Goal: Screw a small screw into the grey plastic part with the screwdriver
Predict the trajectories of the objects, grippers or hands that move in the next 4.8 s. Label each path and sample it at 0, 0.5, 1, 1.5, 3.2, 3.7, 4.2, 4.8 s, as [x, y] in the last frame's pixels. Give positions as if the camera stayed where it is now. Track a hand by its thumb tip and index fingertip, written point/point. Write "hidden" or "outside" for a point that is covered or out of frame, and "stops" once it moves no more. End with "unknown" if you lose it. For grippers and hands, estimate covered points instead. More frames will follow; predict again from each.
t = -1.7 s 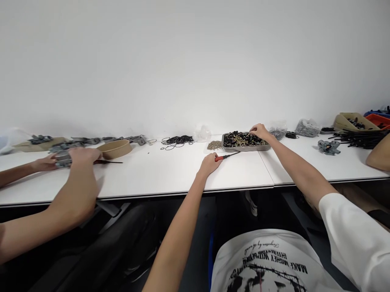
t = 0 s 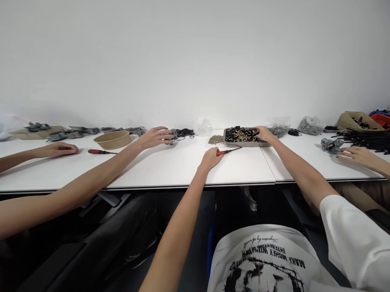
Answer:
red-handled screwdriver: [226, 152] [229, 153] [226, 154] [221, 156] hidden hidden hidden [254, 158]
grey plastic part: [171, 136] [171, 136] [171, 136] [171, 136] [181, 137] [183, 137] [188, 136] [259, 152]
small black fitting with brass pin: hidden [234, 132] [232, 155] [240, 165] stops
left hand: [222, 154]/[219, 154] [224, 145]/[224, 140] [238, 159]/[237, 157] [212, 156]/[210, 157] [177, 145]/[176, 145] [176, 145]/[177, 148] [187, 140]/[187, 146] [247, 159]/[245, 162]
right hand: [255, 136]/[253, 127] [234, 141]/[231, 133] [233, 156]/[236, 155] [237, 160]/[239, 161] [237, 160]/[238, 161] [237, 160]/[238, 161] [236, 161]/[237, 161] [247, 159]/[254, 144]

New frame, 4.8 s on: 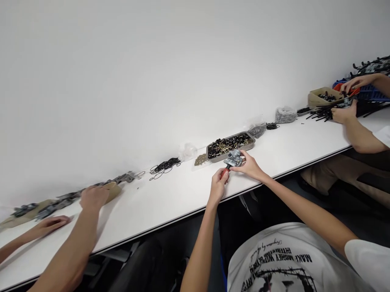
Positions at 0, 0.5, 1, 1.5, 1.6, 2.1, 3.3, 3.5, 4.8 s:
red-handled screwdriver: [227, 169] [210, 174] [207, 175] [204, 178] [204, 178] [204, 178] [204, 178] [204, 178] [202, 174]
grey plastic part: [235, 159] [251, 155] [240, 168] [240, 166] [239, 167] [239, 168] stops
small black fitting with brass pin: [226, 175] [226, 174] [226, 174] [226, 170] [226, 170] [222, 171] [232, 170] stops
left hand: [229, 169]/[229, 172] [205, 181]/[207, 180] [203, 180]/[204, 179] [227, 171]/[227, 168] [229, 170]/[231, 169] [219, 166]/[216, 169] [232, 168]/[231, 170] [232, 170]/[230, 170] [203, 173]/[197, 171]
right hand: [229, 168]/[234, 151] [250, 165]/[251, 149] [249, 174]/[234, 164] [239, 170]/[234, 161] [238, 169]/[234, 162] [237, 171]/[234, 162] stops

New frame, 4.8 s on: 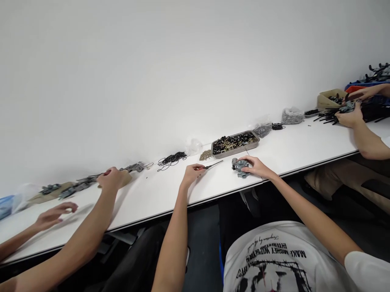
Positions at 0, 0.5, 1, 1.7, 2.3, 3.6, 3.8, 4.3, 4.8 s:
red-handled screwdriver: [206, 168] [184, 163] [188, 164] [190, 164] [194, 165] [195, 164] [195, 165] [189, 168] [190, 168]
left hand: [207, 167]/[202, 165] [182, 160]/[179, 164] [184, 162]/[181, 163] [182, 164]/[179, 166] [189, 161]/[185, 163] [189, 160]/[184, 164] [189, 161]/[184, 164] [183, 163]/[179, 167] [184, 163]/[180, 167]
right hand: [240, 169]/[237, 160] [240, 168]/[238, 160] [241, 166]/[239, 157] [207, 172]/[209, 167] [210, 167]/[211, 166] [211, 166]/[209, 165] [212, 165]/[209, 164] [217, 166]/[212, 164] [215, 168]/[211, 166]

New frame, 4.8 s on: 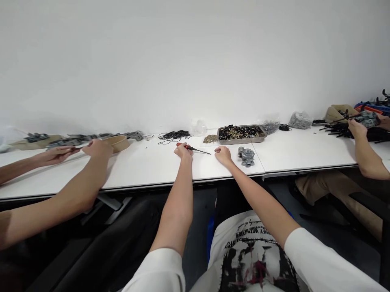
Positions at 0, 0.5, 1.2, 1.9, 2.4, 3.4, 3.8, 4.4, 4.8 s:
red-handled screwdriver: [193, 148] [195, 147] [197, 146] [200, 142] [199, 145] [222, 133] [227, 136] [234, 136] [240, 135]
small screw: [210, 154] [212, 152] [214, 153] [217, 150] [217, 151] [241, 153] [241, 156] [246, 157] [248, 157]
left hand: [187, 142]/[183, 145] [190, 141]/[186, 143] [193, 139]/[189, 142] [198, 134]/[195, 137] [195, 135]/[193, 138] [214, 123]/[212, 125] [222, 129]/[218, 129] [240, 131]/[236, 129] [244, 130]/[246, 120]
right hand: [217, 154]/[213, 151] [211, 155]/[211, 153] [214, 155]/[212, 156] [216, 151]/[215, 150] [217, 154]/[216, 148] [240, 163]/[247, 161] stops

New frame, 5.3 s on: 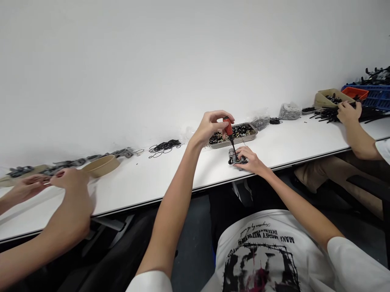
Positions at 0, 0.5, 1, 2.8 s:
right hand: [233, 165]/[241, 162] [233, 165]/[240, 161] [233, 163]/[240, 158] [224, 118]/[230, 119]

